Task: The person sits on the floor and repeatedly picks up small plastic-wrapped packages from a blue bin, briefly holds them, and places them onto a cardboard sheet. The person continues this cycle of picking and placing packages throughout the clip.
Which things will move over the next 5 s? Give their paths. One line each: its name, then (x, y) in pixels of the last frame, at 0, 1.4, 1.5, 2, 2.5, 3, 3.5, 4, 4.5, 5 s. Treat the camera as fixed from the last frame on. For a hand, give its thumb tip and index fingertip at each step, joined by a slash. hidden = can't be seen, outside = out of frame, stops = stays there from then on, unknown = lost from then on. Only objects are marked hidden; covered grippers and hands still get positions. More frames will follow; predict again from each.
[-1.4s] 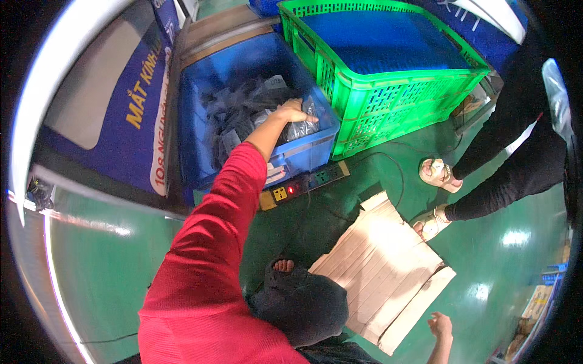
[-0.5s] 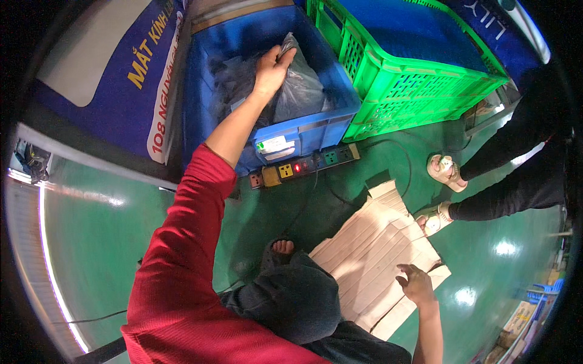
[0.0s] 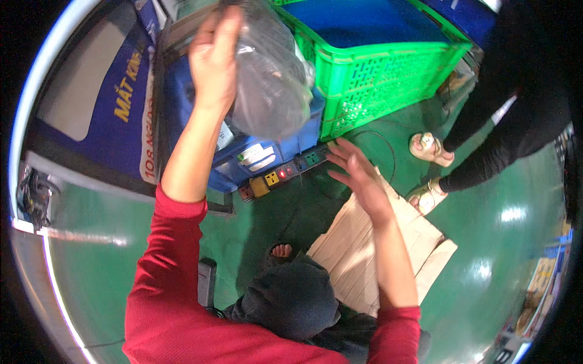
plastic bag of dark parts labeled 252: (269, 77) (406, 262) (411, 261) stops
small plastic bag labeled 020: hidden hidden hidden hidden hidden hidden (228, 52) (337, 178) (381, 222) (356, 250)
left hand: (223, 13)/(230, 10) (434, 271)/(431, 266) (427, 258)/(428, 255) (196, 100)/(194, 93) (219, 104)/(208, 108) (253, 89)/(241, 86) (208, 39)/(215, 38) (283, 137)/(304, 136) (348, 198)/(358, 199) (289, 118)/(290, 109)
right hand: (354, 157)/(340, 142) (388, 266)/(410, 275) (388, 263)/(409, 272) (376, 256)/(383, 263) (377, 249)/(370, 253) (362, 256)/(355, 257) (351, 245)/(342, 249) (388, 213)/(356, 186) (402, 248)/(396, 230) (385, 254)/(387, 250)

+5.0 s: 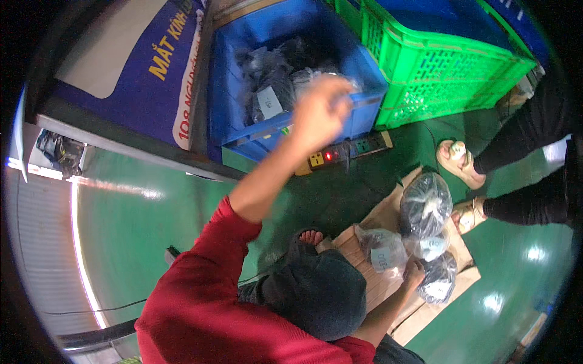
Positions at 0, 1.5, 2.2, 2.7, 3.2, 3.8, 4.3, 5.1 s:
plastic bag of dark parts labeled 145-25: hidden (290, 44) (419, 227) (427, 281) (418, 319) stops
left hand: (345, 99)/(347, 89) (252, 21)/(256, 17) (422, 180)/(431, 183) (441, 253)/(440, 248) (445, 308)/(435, 304) (344, 154)/(351, 151) (306, 84)/(289, 85) (247, 23)/(260, 18)
right hand: (412, 263)/(415, 259) (414, 231)/(417, 225) (432, 258)/(434, 231) (441, 298)/(440, 283) (418, 331)/(412, 327) (495, 324)/(491, 306) (498, 291)/(483, 285) (453, 205)/(434, 212)

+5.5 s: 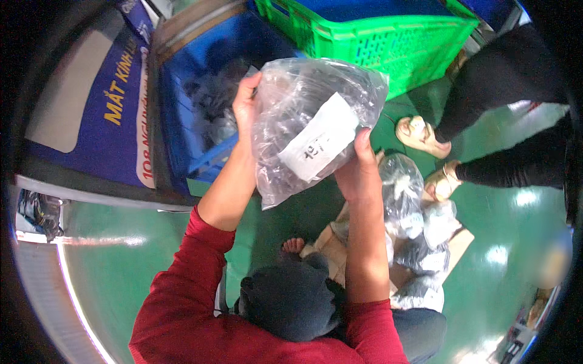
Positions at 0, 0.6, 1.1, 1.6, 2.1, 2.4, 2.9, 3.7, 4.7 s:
plastic bag of dark parts labeled 145-25: (419, 295) (419, 295) (419, 295) (419, 295) (419, 295) (419, 295) (419, 295) (420, 295) (429, 280)
plastic bag of dark parts labeled 187: (314, 123) (396, 202) (413, 241) (407, 244) (409, 241) (409, 241) (409, 241) (409, 241) (409, 258)
left hand: (255, 75)/(280, 73) (382, 161)/(391, 168) (257, 98)/(263, 97) (197, 176)/(199, 148) (462, 268)/(483, 262) (417, 323)/(430, 310) (413, 283)/(424, 272) (431, 290)/(447, 280) (429, 265)/(441, 244)
right hand: (368, 132)/(344, 113) (413, 218)/(412, 202) (417, 249)/(426, 245) (429, 216)/(439, 209) (465, 210)/(472, 207) (521, 264)/(501, 272) (446, 332)/(449, 330) (441, 299)/(442, 298) (413, 273)/(416, 261)

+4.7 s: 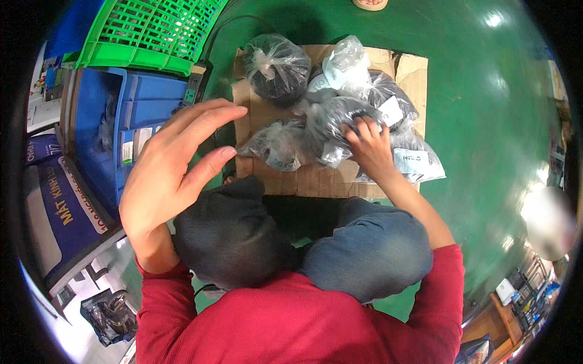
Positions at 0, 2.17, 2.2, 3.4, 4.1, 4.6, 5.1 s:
plastic bag of dark parts labeled 187: (337, 127) hidden hidden (332, 147) stops
plastic bag of brown parts labeled 206-20: hidden hidden hidden hidden (74, 110) (197, 71) (205, 70)
left hand: (222, 153)/(233, 111) (113, 138)/(117, 134) (113, 132)/(117, 128) (127, 92)/(124, 85) (66, 129)/(61, 123) (142, 56)/(170, 45) (150, 46)/(183, 48)
right hand: (357, 141)/(346, 127) (258, 112)/(251, 99) (260, 116)/(253, 105) (249, 127)/(253, 114) (196, 105)/(193, 73) (227, 51)/(237, 41) (249, 41)/(244, 39)

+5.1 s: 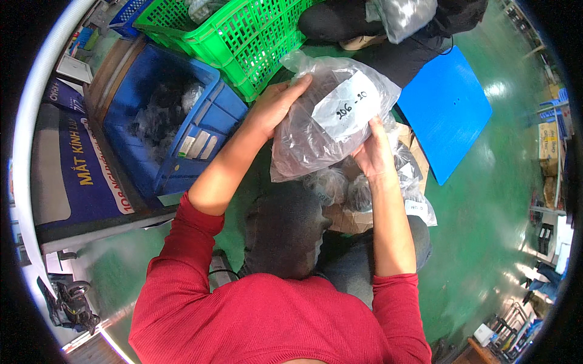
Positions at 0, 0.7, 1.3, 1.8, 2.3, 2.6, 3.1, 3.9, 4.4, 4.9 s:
plastic bag of brown parts labeled 206-20: (330, 114) (348, 139) (347, 159) stops
knotted plastic bag of black parts with long label: hidden hidden hidden (151, 121) (151, 127) (147, 124) (246, 76) (381, 138) (400, 178) (390, 164)
left hand: (307, 77)/(315, 89) (324, 112)/(334, 120) (286, 106)/(284, 95) (161, 122)/(150, 126) (142, 136)/(142, 133) (131, 123)/(130, 123) (196, 80)/(209, 68) (378, 114)/(373, 118) (404, 148)/(400, 142) (381, 140)/(376, 145)
right hand: (374, 113)/(355, 105) (414, 135)/(414, 130) (411, 145)/(411, 139) (397, 145)/(398, 138) (392, 144)/(392, 136) (384, 141)/(385, 135) (299, 78)/(277, 73) (407, 142)/(396, 136) (401, 157)/(358, 156) (371, 173)/(358, 174)

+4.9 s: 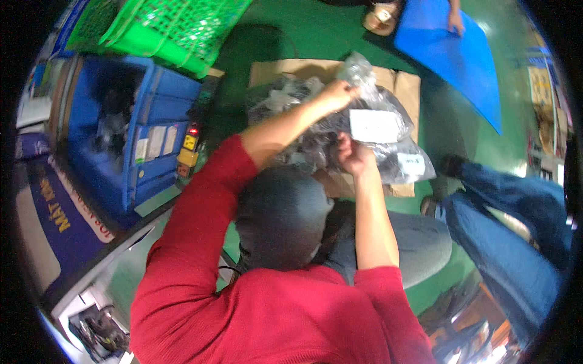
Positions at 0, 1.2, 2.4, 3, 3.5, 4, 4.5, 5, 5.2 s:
knotted plastic bag of black parts with long label: (373, 118) (348, 121) (348, 121) hidden hidden hidden hidden hidden hidden
knotted plastic bag of black parts with white label: hidden (120, 94) (86, 106) (384, 136) (384, 143) (398, 155) stops
small shiny plastic bag of dark parts: hidden hidden hidden hidden hidden hidden (143, 90) (151, 81) (146, 84)
left hand: (360, 91)/(354, 97) (127, 105)/(111, 97) (44, 109)/(48, 95) (290, 42)/(306, 40) (138, 70)/(150, 60) (94, 127)/(97, 118) (106, 113)/(109, 111) (161, 83)/(146, 76) (152, 86)/(142, 79)
right hand: (353, 130)/(338, 133) (317, 162)/(316, 168) (140, 127)/(149, 68) (402, 155)/(401, 148) (405, 160)/(426, 160) (369, 110)/(386, 91) (319, 104)/(316, 82) (310, 116)/(313, 102) (307, 114)/(308, 100)

